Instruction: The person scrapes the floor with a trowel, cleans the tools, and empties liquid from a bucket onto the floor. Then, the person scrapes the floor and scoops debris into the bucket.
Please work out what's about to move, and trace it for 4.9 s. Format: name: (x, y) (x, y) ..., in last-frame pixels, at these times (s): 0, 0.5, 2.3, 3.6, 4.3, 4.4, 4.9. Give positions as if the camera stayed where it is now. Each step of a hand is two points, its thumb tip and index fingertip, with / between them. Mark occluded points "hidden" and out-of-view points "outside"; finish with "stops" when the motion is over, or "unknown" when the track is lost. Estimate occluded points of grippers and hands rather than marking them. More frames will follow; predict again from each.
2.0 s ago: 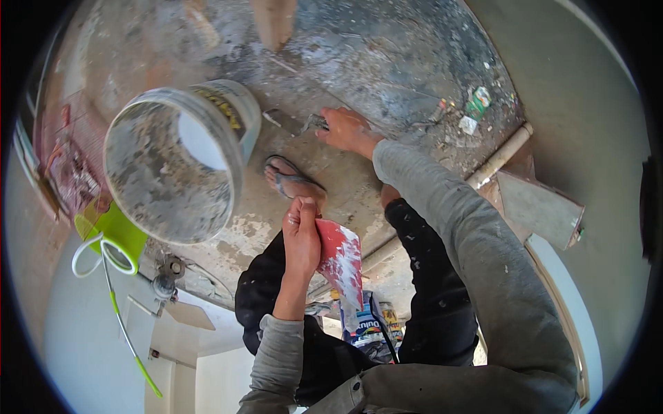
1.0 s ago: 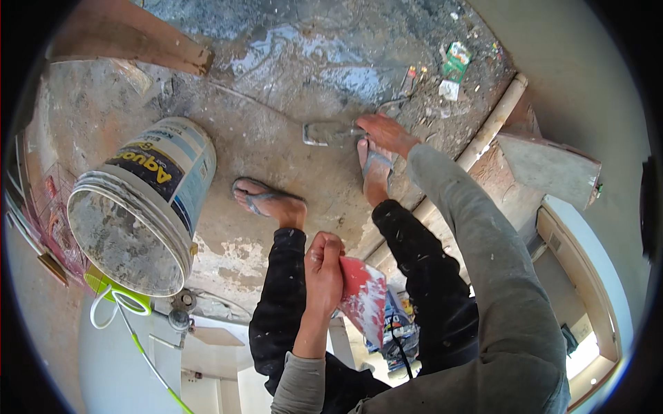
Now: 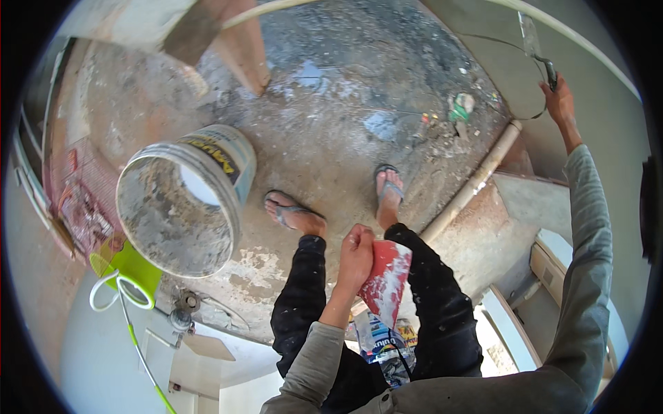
metal trowel: (536, 48) (273, 149) (427, 49) (327, 21) outside outside (286, 24)
red plastic scraper: (385, 277) (221, 307) hidden hidden (205, 331) stops
thin dark wire: (537, 64) hidden (458, 61) stops
left hand: (366, 229)/(371, 239) (187, 254)/(201, 258) unknown
right hand: (542, 80)/(550, 77) (293, 154)/(297, 148) (438, 62)/(443, 64) (352, 29)/(354, 30) outside/(326, 4) (379, 2)/(378, 8) (301, 20)/(305, 22)

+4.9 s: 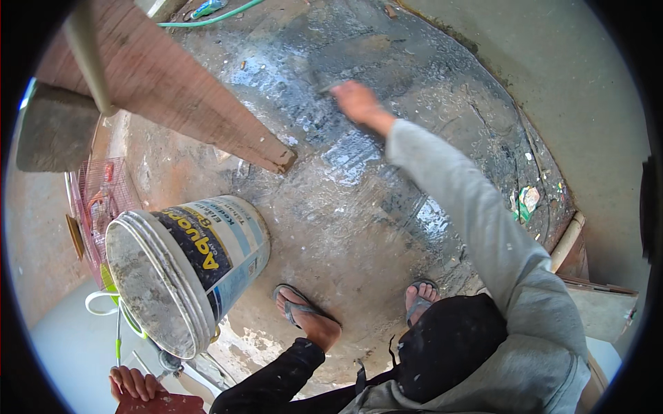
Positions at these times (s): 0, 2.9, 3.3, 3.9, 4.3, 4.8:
metal trowel: (319, 91) (310, 29) (366, 19) (308, 40) (438, 54) (358, 37)
red plastic scraper: (159, 405) hidden hidden outside outside outside
right hand: (335, 86)/(342, 89) (328, 34)/(329, 44) (375, 13)/(373, 25) (327, 47)/(331, 57) (431, 65)/(430, 76) (374, 40)/(376, 54)

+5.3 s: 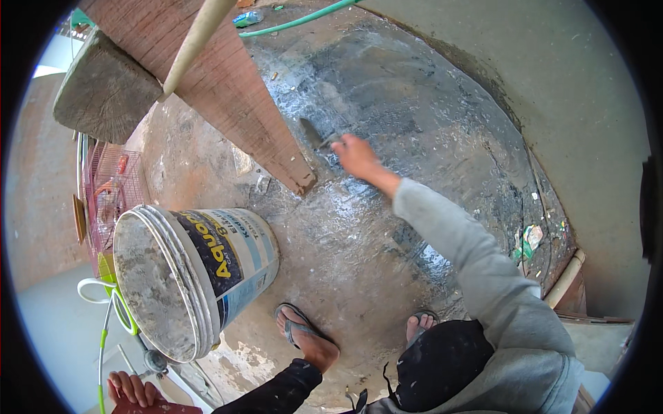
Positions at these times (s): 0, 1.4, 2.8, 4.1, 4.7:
metal trowel: (317, 138) (371, 147) (348, 81) (418, 149) (495, 163)
red plastic scraper: (153, 408) outside outside (187, 373) (211, 345)
left hand: (111, 381)/(121, 391) (103, 381)/(115, 389) (116, 392)/(126, 398) (121, 338)/(128, 334) (154, 277)/(149, 264)
right hand: (342, 139)/(349, 141) (398, 159)/(406, 155) (372, 81)/(382, 77) (422, 190)/(423, 187) (487, 183)/(471, 172)

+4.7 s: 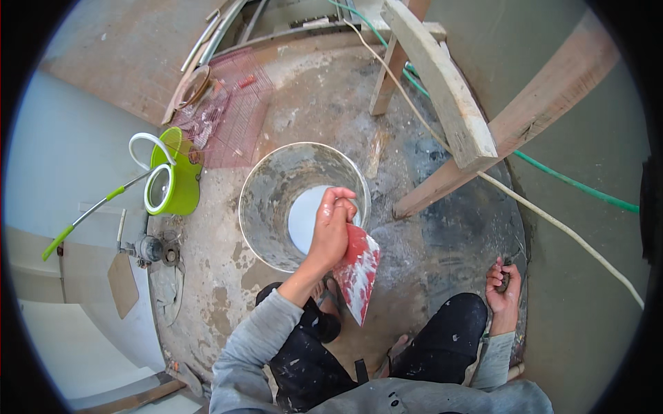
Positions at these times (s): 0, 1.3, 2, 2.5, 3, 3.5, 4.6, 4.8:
metal trowel: (512, 261) (421, 263) (480, 351) (524, 276) (621, 197) (591, 184) (286, 8) (285, 17)
red plastic scraper: (357, 269) (262, 304) (358, 291) (419, 134) (428, 139) (386, 124) (252, 14) (261, 21)
white paint bucket: (304, 207) (340, 241) (432, 310) (425, 319) (425, 319) (425, 319) (425, 319) hidden
left hand: (344, 207)/(351, 198) (278, 259)/(277, 254) (375, 229)/(373, 233) (438, 80)/(434, 108) (447, 86)/(433, 108) (423, 84)/(413, 104) (283, 11)/(284, 16) (282, 18)/(283, 24)
right hand: (504, 267)/(500, 260) (384, 289)/(400, 285) (458, 346)/(468, 347) (550, 253)/(536, 257) (606, 182)/(591, 190) (542, 166)/(545, 187) (319, 21)/(319, 28) (388, 54)/(389, 57)

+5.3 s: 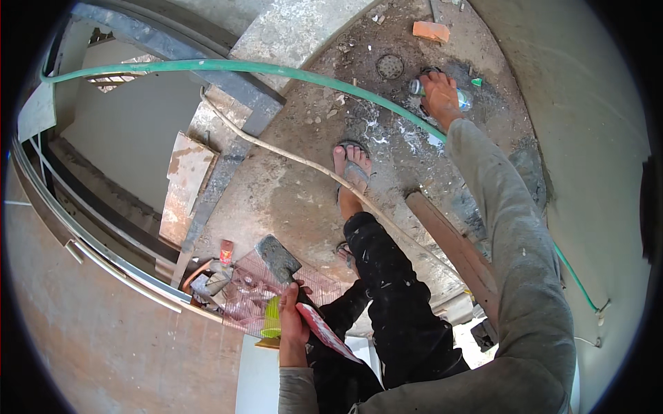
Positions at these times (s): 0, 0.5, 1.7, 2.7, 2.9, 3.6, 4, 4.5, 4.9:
metal trowel: (280, 262) (273, 253) (272, 256) (265, 303) (259, 331) (267, 358) (237, 363) outside (453, 401)
red plastic scraper: (325, 331) (327, 331) (333, 337) (337, 364) (325, 379) (314, 390) (294, 387) outside outside
blue-green drink can: (440, 94) (455, 47) (461, 46) (443, 118) (294, 195) (208, 283) (215, 272) (215, 272) hidden
orange brick piece: (431, 32) (422, 25) (423, 23) (315, 155) (218, 281) (177, 344) (182, 347) hidden hidden
left hand: (292, 285)/(301, 284) (289, 279)/(300, 278) (290, 283)/(301, 280) (287, 322)/(300, 315) (279, 347)/(288, 340) (279, 368)/(284, 362) (250, 369)/(259, 364) outside outside/(436, 406)
right hand: (427, 93)/(427, 76) (436, 43)/(430, 33) (437, 41)/(442, 25) (377, 134)/(386, 109) (257, 242)/(255, 224) (219, 332)/(209, 320) (296, 357)/(299, 343) outside/(327, 410) (439, 405)/(435, 401)

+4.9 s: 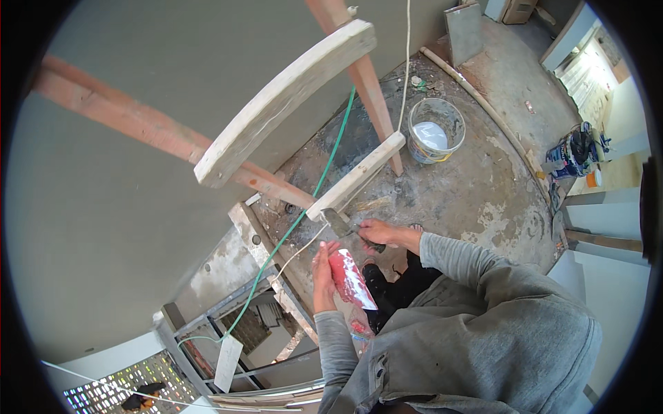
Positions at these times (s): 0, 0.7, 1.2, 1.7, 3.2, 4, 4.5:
metal trowel: (344, 227) (504, 236) (484, 297) (520, 262) (487, 129) (467, 124) (467, 124)
red plastic scraper: (351, 278) (326, 231) (363, 179) (443, 151) (478, 142) (464, 117) hidden
white paint bucket: (435, 130) (435, 130) (435, 130) (435, 130) (435, 130) (433, 121) (456, 98)
left hand: (322, 244)/(333, 242) (325, 235)/(327, 229) (347, 171)/(362, 170) (432, 134)/(442, 142) (439, 174)/(438, 186) (445, 146)/(436, 152) (452, 120)/(445, 127)
right hand: (356, 236)/(356, 239) (505, 247)/(501, 253) (478, 304)/(472, 307) (511, 268)/(511, 270) (488, 138)/(490, 139) (467, 120)/(464, 126) (483, 112)/(483, 118)

